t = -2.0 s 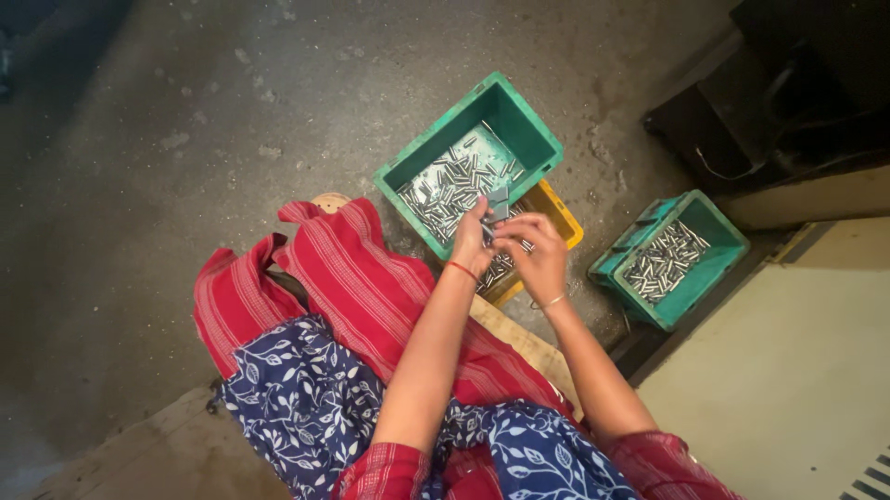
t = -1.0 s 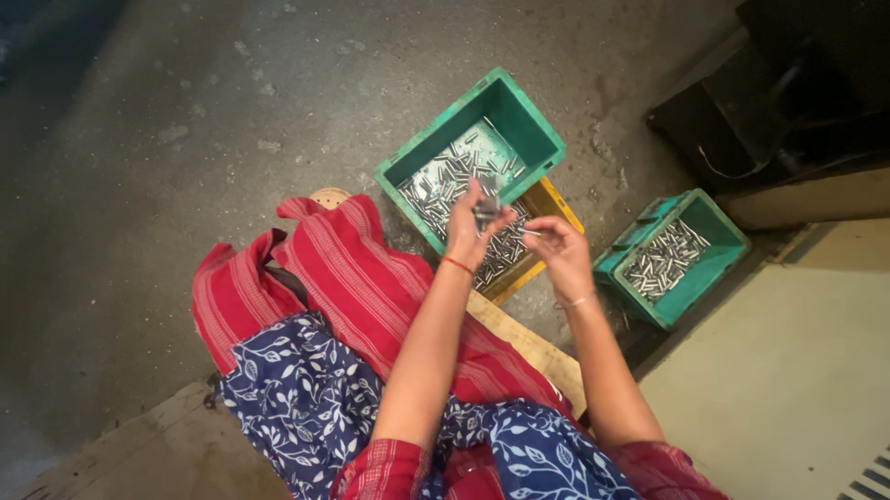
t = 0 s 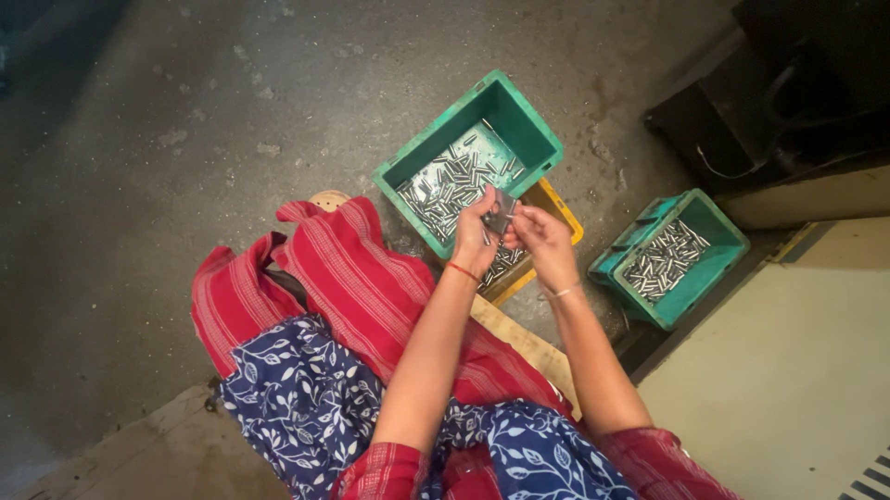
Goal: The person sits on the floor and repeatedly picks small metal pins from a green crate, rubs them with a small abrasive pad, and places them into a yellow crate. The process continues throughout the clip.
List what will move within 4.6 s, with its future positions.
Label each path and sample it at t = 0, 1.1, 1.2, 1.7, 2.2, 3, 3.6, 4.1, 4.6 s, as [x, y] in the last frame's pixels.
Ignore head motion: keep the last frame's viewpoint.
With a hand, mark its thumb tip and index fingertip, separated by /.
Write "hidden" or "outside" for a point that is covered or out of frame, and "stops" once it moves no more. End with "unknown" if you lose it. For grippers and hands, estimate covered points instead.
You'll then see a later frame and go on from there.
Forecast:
flat grey metal gauge plate: [502, 210] [505, 211] [490, 195] [489, 199] [508, 210] [502, 205] [515, 211] [500, 199] [501, 201]
steel pin: [509, 217] [512, 222] [524, 231] hidden hidden hidden hidden hidden hidden
steel pin: hidden hidden hidden hidden [518, 202] [511, 208] [518, 215] [538, 239] hidden
left hand: [487, 184]/[503, 198] [485, 184]/[502, 198] [472, 179]/[488, 192] [476, 181]/[499, 191] [494, 186]/[517, 195] [490, 184]/[508, 197] [503, 186]/[522, 197] [486, 182]/[504, 194] [488, 184]/[523, 197]
right hand: [516, 220]/[510, 210] [519, 223]/[516, 213] [522, 233]/[519, 223] [517, 243]/[503, 225] [519, 215]/[513, 206] [520, 214]/[522, 206] [525, 224]/[531, 213] [538, 243]/[551, 245] [498, 244]/[508, 224]

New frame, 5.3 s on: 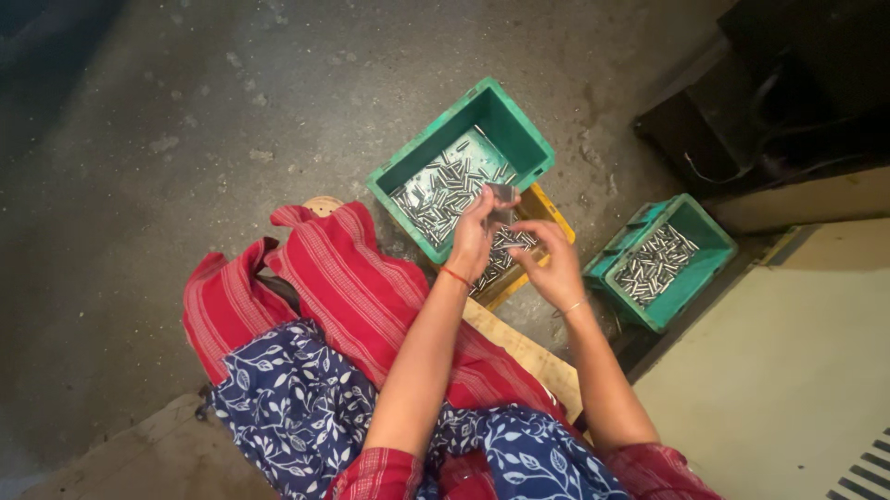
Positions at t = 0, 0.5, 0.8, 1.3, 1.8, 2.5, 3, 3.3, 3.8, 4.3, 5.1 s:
flat grey metal gauge plate: [501, 201] [509, 209] [516, 220] [467, 157] [473, 164] [475, 173] [493, 190] [494, 199] [485, 182] [429, 146] [451, 165]
handful of steel pins: hidden hidden hidden hidden hidden hidden hidden hidden hidden [465, 166] [428, 176]
left hand: [486, 188]/[507, 195] [502, 195]/[512, 198] [514, 202]/[521, 203] [456, 141]/[459, 159] [452, 146]/[464, 153] [467, 162]/[473, 160] [489, 182]/[489, 177] [490, 188]/[493, 187] [451, 169]/[481, 191] [411, 146]/[431, 146] [413, 155]/[448, 149]
right hand: [513, 252]/[517, 234] [532, 229]/[528, 217] [526, 230]/[521, 216] [492, 197]/[494, 174] [417, 217]/[420, 191] [425, 247]/[398, 225] [452, 264]/[416, 253] [448, 263]/[421, 246] [465, 184]/[438, 204] [470, 133]/[461, 142] [408, 164]/[410, 156]

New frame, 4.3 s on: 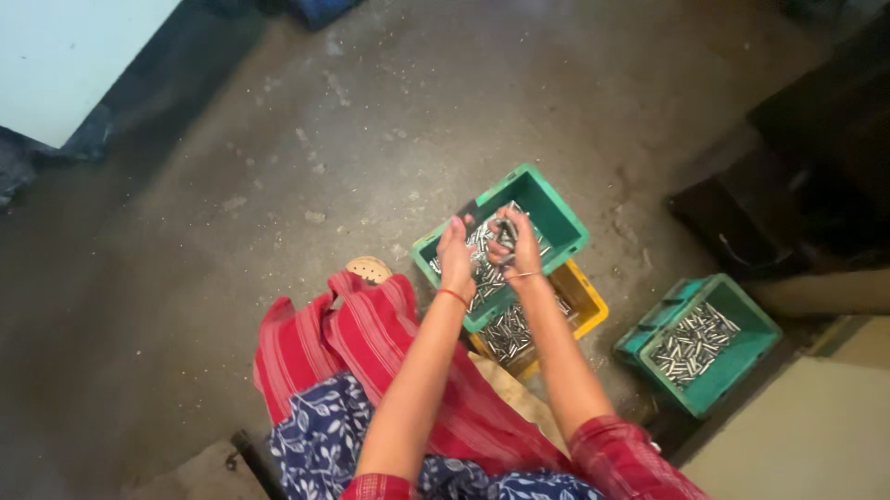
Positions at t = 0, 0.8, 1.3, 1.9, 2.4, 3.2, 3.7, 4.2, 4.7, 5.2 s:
flat grey metal gauge plate: [470, 215] [490, 233] [503, 245] [520, 274] [528, 276] [525, 277] [531, 281] [524, 274] [532, 281] [512, 269]
handful of steel pins: [503, 236] [469, 244] [491, 264] [505, 289] [512, 293] [511, 293] [516, 295] [508, 295] [513, 298] [503, 289]
steel pin: hidden hidden [550, 260] [535, 279] [541, 285] hidden hidden hidden hidden hidden
left hand: [453, 215]/[471, 215] [456, 224]/[488, 220] [488, 226]/[497, 238] [508, 256]/[515, 276] [514, 259]/[519, 278] [511, 261]/[517, 279] [513, 262]/[520, 280] [506, 257]/[515, 271] [518, 262]/[523, 283] [498, 253]/[506, 271]
right hand: [509, 206]/[500, 214] [453, 234]/[454, 227] [546, 265]/[547, 251] [538, 284]/[536, 273] [548, 285]/[541, 279] [555, 288]/[550, 273] [553, 294]/[545, 286] [520, 307]/[519, 284] [552, 289]/[545, 281] [548, 314]/[556, 287]

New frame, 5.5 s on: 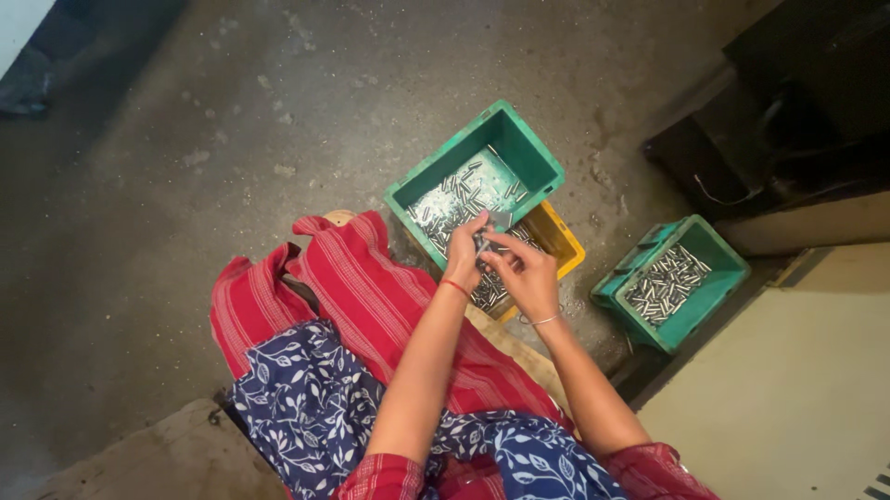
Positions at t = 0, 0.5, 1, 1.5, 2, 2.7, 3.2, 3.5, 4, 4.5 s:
flat grey metal gauge plate: [499, 224] [509, 231] [489, 219] [496, 224] [513, 234] [490, 223] [502, 228] [499, 223] [482, 214] [496, 224]
steel pin: [484, 249] [516, 237] [539, 254] hidden hidden hidden hidden hidden hidden hidden
steel pin: hidden hidden hidden [499, 246] [520, 237] hidden hidden hidden hidden hidden
steel pin: hidden hidden hidden hidden hidden [494, 253] [510, 234] [521, 234] hidden hidden
right hand: [485, 257]/[488, 237] [528, 238]/[519, 229] [538, 255]/[536, 248] [508, 250]/[510, 233] [524, 240]/[520, 229] [500, 251]/[501, 244] [517, 236]/[512, 229] [525, 238]/[519, 230] [482, 260]/[486, 244] [534, 227]/[530, 211]

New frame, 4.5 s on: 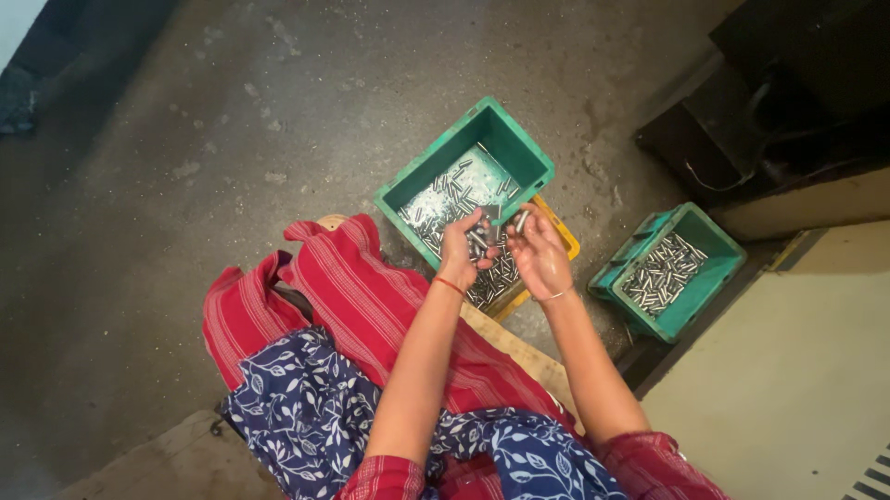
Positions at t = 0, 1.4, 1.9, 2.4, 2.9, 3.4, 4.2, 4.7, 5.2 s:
flat grey metal gauge plate: [489, 222] [494, 224] [497, 226] [470, 213] [487, 225] [480, 232] [471, 216] [481, 228] [494, 234]
steel pin: [521, 221] [511, 226] [506, 232] [531, 249] hidden hidden hidden hidden hidden
left hand: [477, 209]/[483, 226] [481, 209]/[486, 224] [484, 209]/[493, 224] [457, 204]/[468, 216] [469, 209]/[495, 224] [467, 212]/[477, 226] [457, 204]/[473, 212] [464, 209]/[484, 221] [485, 212]/[505, 225]
right hand: [527, 224]/[523, 208] [516, 234]/[516, 220] [512, 236]/[508, 226] [528, 253]/[526, 244] [485, 258]/[497, 243] [507, 246]/[517, 222] [516, 257]/[516, 241] [505, 246]/[505, 240] [506, 242]/[504, 231]

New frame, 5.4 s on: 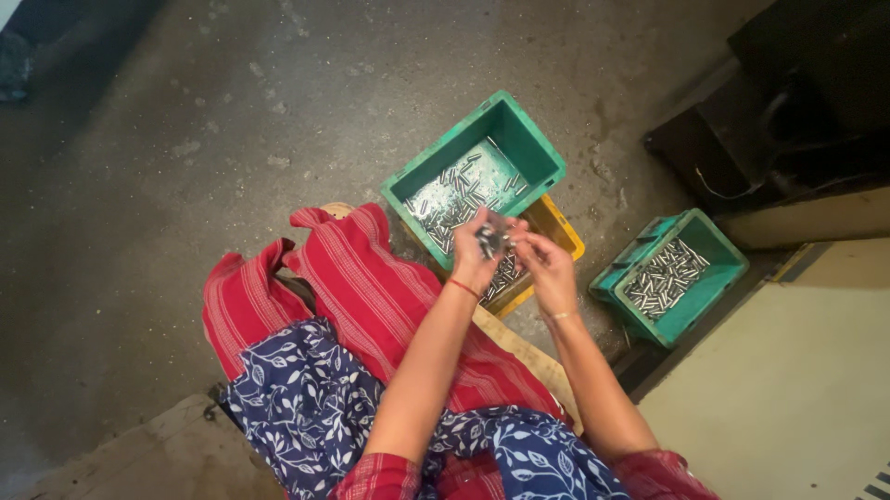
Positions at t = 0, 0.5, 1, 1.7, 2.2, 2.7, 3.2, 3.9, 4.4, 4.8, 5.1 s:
flat grey metal gauge plate: [498, 228] [480, 220] [491, 225] [487, 221] [495, 225] [479, 219] [487, 223] [492, 225] [491, 222] [480, 211] [493, 214]
steel pin: hidden hidden hidden hidden hidden hidden [500, 234] [507, 230] [506, 230] [529, 238] hidden
left hand: [477, 205]/[500, 216] [463, 202]/[483, 214] [478, 200]/[485, 217] [472, 200]/[488, 214] [480, 199]/[495, 217] [463, 198]/[490, 211] [475, 201]/[508, 217] [479, 198]/[500, 218] [479, 201]/[493, 221] [460, 195]/[483, 207] [477, 195]/[506, 207]
right hand: [518, 245]/[512, 239] [492, 245]/[503, 233] [505, 230]/[500, 223] [498, 243]/[503, 230] [517, 233]/[515, 224] [521, 246]/[511, 245] [500, 242]/[504, 234] [510, 235]/[506, 227] [508, 231]/[502, 225] [524, 241]/[522, 233] [495, 246]/[507, 231]

